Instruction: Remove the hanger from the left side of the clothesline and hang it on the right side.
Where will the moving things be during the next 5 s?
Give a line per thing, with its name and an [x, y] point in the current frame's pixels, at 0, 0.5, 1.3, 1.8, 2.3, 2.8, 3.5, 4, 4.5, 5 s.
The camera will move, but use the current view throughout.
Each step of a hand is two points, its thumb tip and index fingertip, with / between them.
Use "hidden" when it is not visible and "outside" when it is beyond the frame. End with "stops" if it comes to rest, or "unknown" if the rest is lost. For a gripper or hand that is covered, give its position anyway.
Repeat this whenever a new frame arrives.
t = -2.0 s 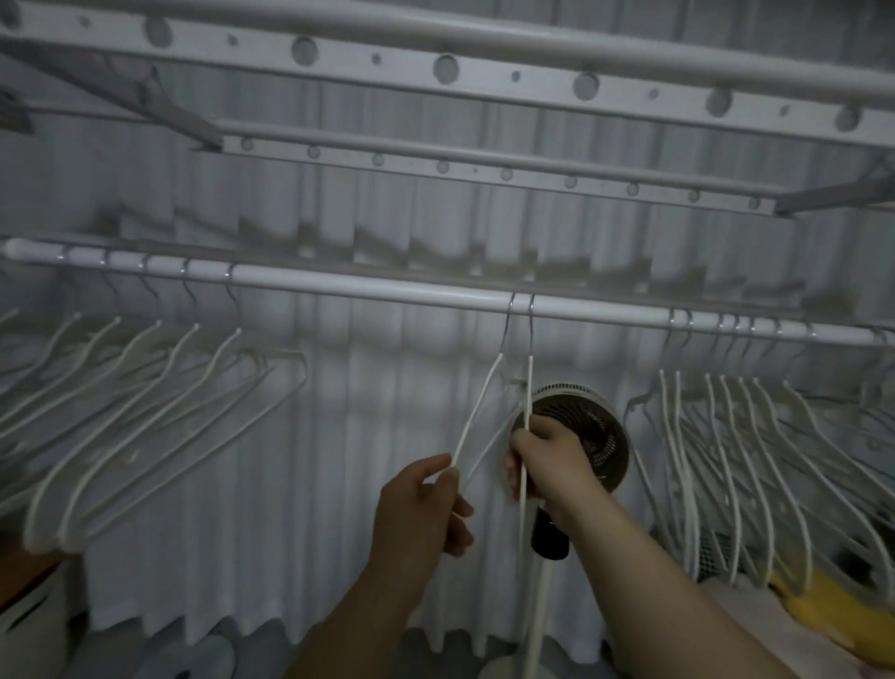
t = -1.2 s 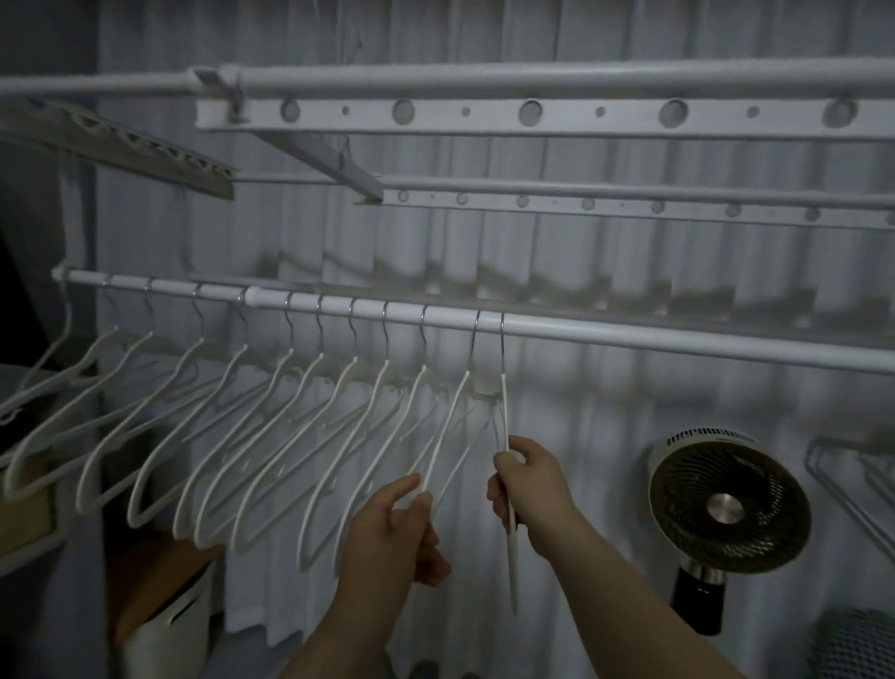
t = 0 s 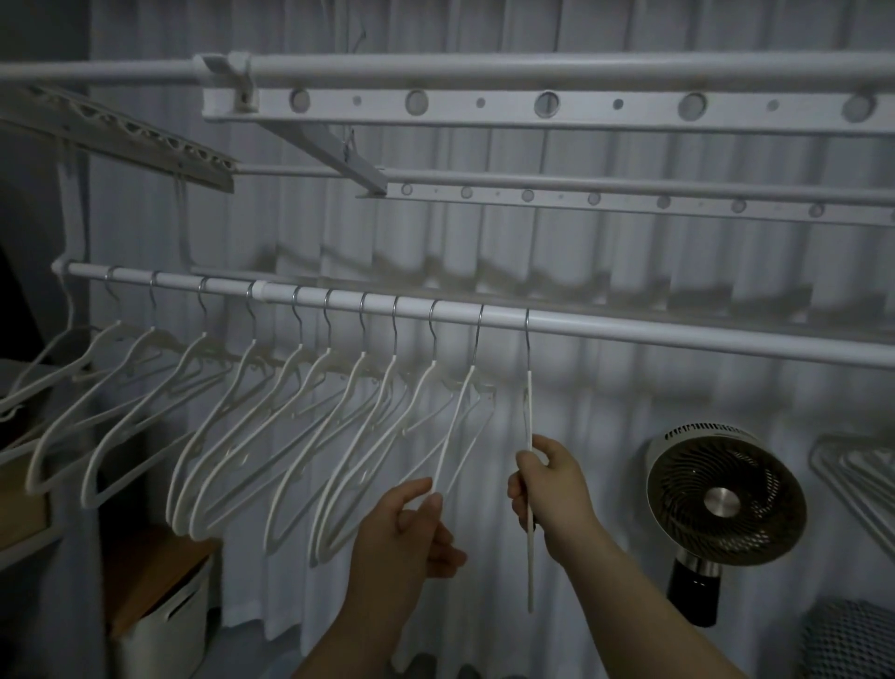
white plastic hanger: [529, 462] [517, 463] [498, 459] stops
white plastic hanger: outside outside outside outside [893, 509] [662, 473] [561, 462] [570, 462] [558, 457] [548, 466]
white plastic hanger: outside outside outside outside outside [703, 486] [603, 469] [628, 475] [636, 479] [606, 474]
left hand: [433, 490]/[439, 479] [410, 489]/[423, 484] [798, 574]/[877, 598] outside outside [688, 540]/[695, 510] [558, 528]/[559, 488] [559, 522]/[569, 493] [547, 515]/[525, 483] [664, 498]/[664, 472]
right hand: [520, 455]/[520, 432] [520, 436]/[533, 426] outside outside outside/[874, 500] [702, 493]/[675, 457] [597, 472]/[584, 440] [622, 476]/[610, 442] [624, 470]/[618, 443] [822, 481]/[813, 465]

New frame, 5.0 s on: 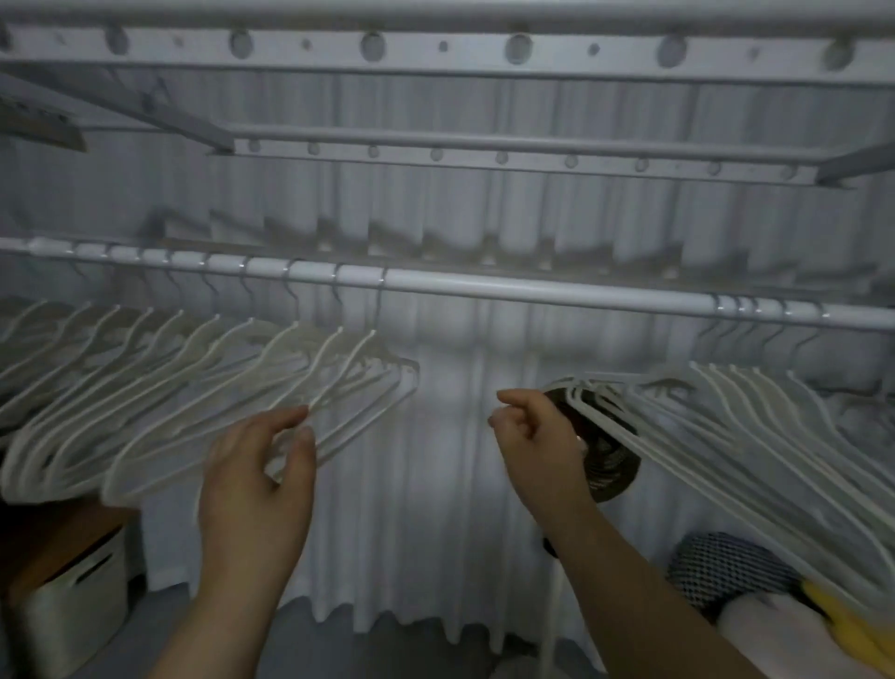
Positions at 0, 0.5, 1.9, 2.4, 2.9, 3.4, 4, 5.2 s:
white plastic hanger: [706, 448] [706, 448] [480, 432] [430, 429] [413, 424] [417, 427] [429, 425] [399, 432]
white plastic hanger: [730, 448] [730, 448] [507, 436] [468, 428] [462, 429] [480, 432] [485, 431] [426, 429]
left hand: [301, 426]/[311, 403] [693, 529]/[734, 546] [490, 477]/[491, 464] [421, 469]/[421, 455] [396, 471]/[392, 448] [409, 473]/[410, 456] [425, 471]/[422, 456] [660, 488]/[691, 480]
right hand: [497, 409]/[488, 395] [841, 425]/[811, 412] [506, 427]/[505, 410] [457, 412]/[457, 394] [448, 411]/[448, 394] [471, 416]/[470, 398] [478, 417]/[478, 398] [848, 450]/[830, 440]

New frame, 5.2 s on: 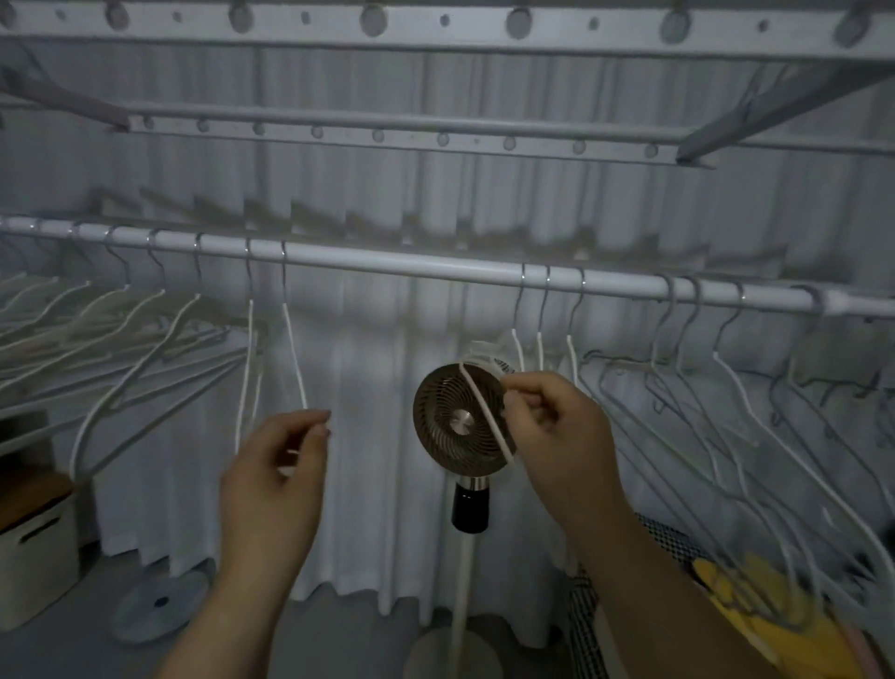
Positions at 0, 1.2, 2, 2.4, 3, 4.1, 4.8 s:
white plastic hanger: [296, 392] [296, 392] [296, 392] [296, 392] [296, 392] [254, 383] [262, 383]
white plastic hanger: [510, 413] [465, 410] [319, 387] [276, 380] [290, 391] stops
white plastic hanger: [545, 420] [489, 417] [357, 394] [330, 393] [377, 402] stops
left hand: [315, 421]/[335, 413] [427, 468]/[437, 441] [272, 442]/[278, 406] [215, 423]/[218, 388] [242, 441]/[250, 411] [171, 419]/[155, 379] [196, 425]/[217, 419]
right hand: [507, 394]/[489, 385] [462, 412]/[465, 388] [324, 387]/[334, 363] [294, 381]/[301, 353] [347, 393]/[340, 379] [351, 394]/[355, 371] [349, 395]/[338, 392]

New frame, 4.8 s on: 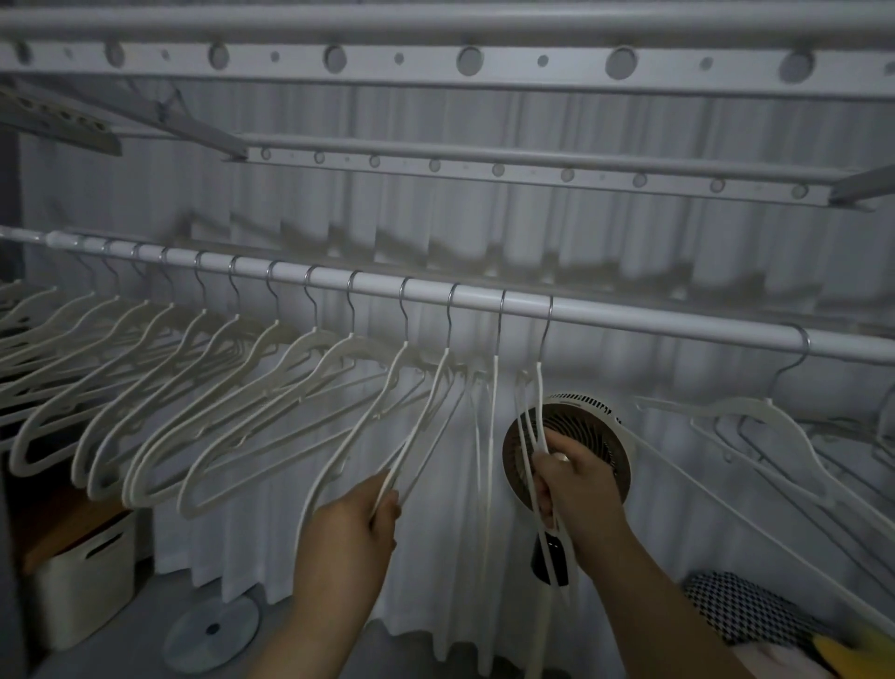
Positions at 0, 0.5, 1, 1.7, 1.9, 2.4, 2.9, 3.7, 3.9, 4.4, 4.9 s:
white plastic hanger: [540, 455] [553, 461] [514, 461] [514, 461] [514, 461] [514, 461] [514, 461] [514, 461] [514, 461] [514, 461] [499, 446]
white plastic hanger: [776, 483] [776, 483] [776, 483] [776, 483] [789, 500] [741, 479] [610, 456] [555, 451] [566, 452] [603, 458] [604, 468]
gray wire hanger: outside outside outside outside outside [844, 514] [776, 507] [604, 481] [614, 482] [665, 490] [652, 495]
left hand: [385, 486]/[399, 478] [403, 489]/[413, 473] [417, 447]/[424, 423] outside/[853, 554] outside/[853, 508] [797, 551]/[799, 501] [620, 514]/[654, 492] [547, 496]/[562, 467] [559, 500]/[577, 468] [590, 504]/[618, 475] [532, 440]/[507, 410]
right hand: [536, 457]/[517, 452] [549, 459]/[543, 466] [585, 446]/[582, 429] outside outside [852, 511]/[846, 474] [806, 482]/[798, 485] [599, 462]/[588, 431] [608, 464]/[593, 433] [652, 471]/[641, 439] [643, 474]/[627, 439]

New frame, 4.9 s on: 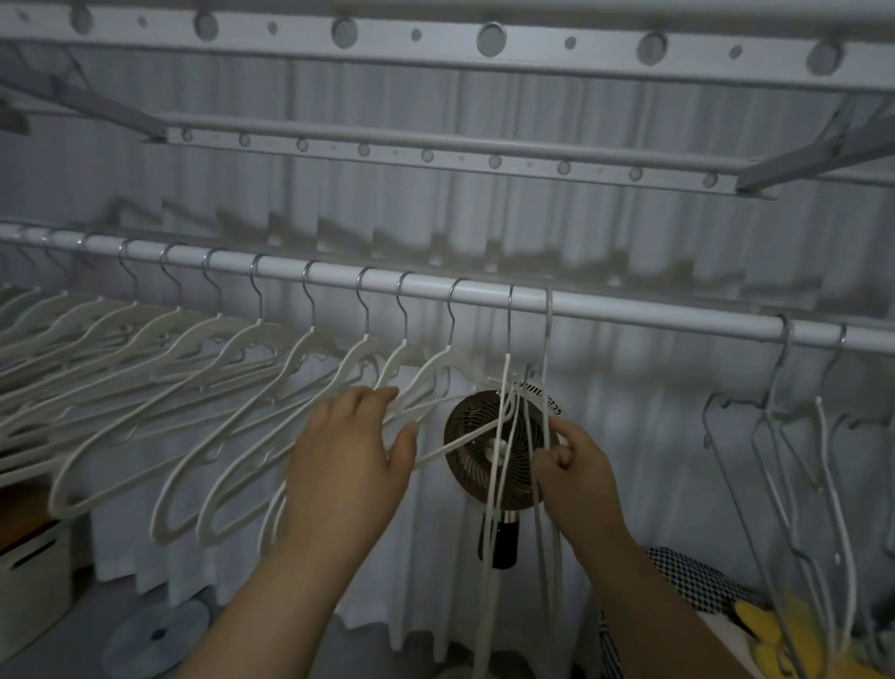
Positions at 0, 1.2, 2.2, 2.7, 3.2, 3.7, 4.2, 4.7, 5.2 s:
white plastic hanger: [399, 427] [393, 428] [371, 437] stops
white plastic hanger: [501, 448] [501, 448] [470, 435] [450, 422] [425, 439] stops
gray wire hanger: [544, 469] [543, 462] [557, 466] [515, 453] [490, 460] stops
gray wire hanger: [766, 504] [766, 504] [766, 504] [766, 504] [766, 504] [749, 498] [678, 466] [568, 450] [539, 450]
white plastic hanger: [828, 504] [828, 504] [828, 504] [828, 504] [828, 504] [806, 498] [736, 484] [615, 454] [589, 450]
left hand: [411, 418]/[394, 389] [375, 415]/[380, 417] [427, 443]/[424, 461] [416, 441]/[415, 475] [574, 450]/[586, 445] [801, 552]/[765, 500] [702, 521]/[692, 483] [570, 494]/[559, 460] [532, 480]/[521, 452]
right hand: [534, 449]/[522, 416] [530, 445]/[520, 418] [543, 445]/[531, 409] [513, 442]/[500, 411] [710, 424]/[703, 400] [831, 471]/[846, 449] [756, 468]/[737, 443] [630, 446]/[616, 424] [592, 438]/[581, 421]

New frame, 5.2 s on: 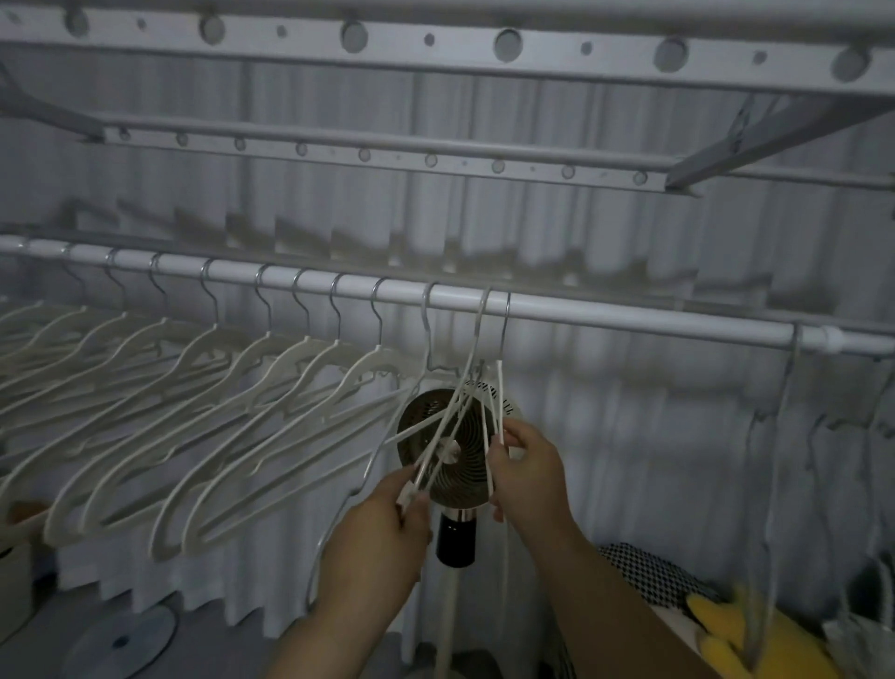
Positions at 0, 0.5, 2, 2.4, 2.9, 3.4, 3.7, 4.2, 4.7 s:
gray wire hanger: [445, 448] [457, 457] [434, 469] stops
white plastic hanger: [498, 448] [540, 467] [466, 458] stops
gray wire hanger: [766, 504] [766, 504] [766, 504] [781, 507] [764, 480] [628, 478] [561, 464] [536, 469] [558, 471]
gray wire hanger: [884, 540] [884, 540] [884, 540] [888, 535] [894, 505] [719, 504] [636, 487] [601, 487] [632, 489]
left hand: [416, 478]/[415, 450] [421, 484]/[441, 468] outside/[797, 502] outside/[836, 520] [819, 538]/[794, 495] [644, 523]/[640, 488] [566, 507]/[564, 472] [537, 497]/[519, 459] [550, 512]/[564, 486]
right hand: [487, 435]/[478, 418] [533, 442]/[518, 429] outside outside outside [734, 481]/[717, 449] [637, 467]/[625, 441] [606, 465]/[594, 430] [634, 469]/[624, 436]

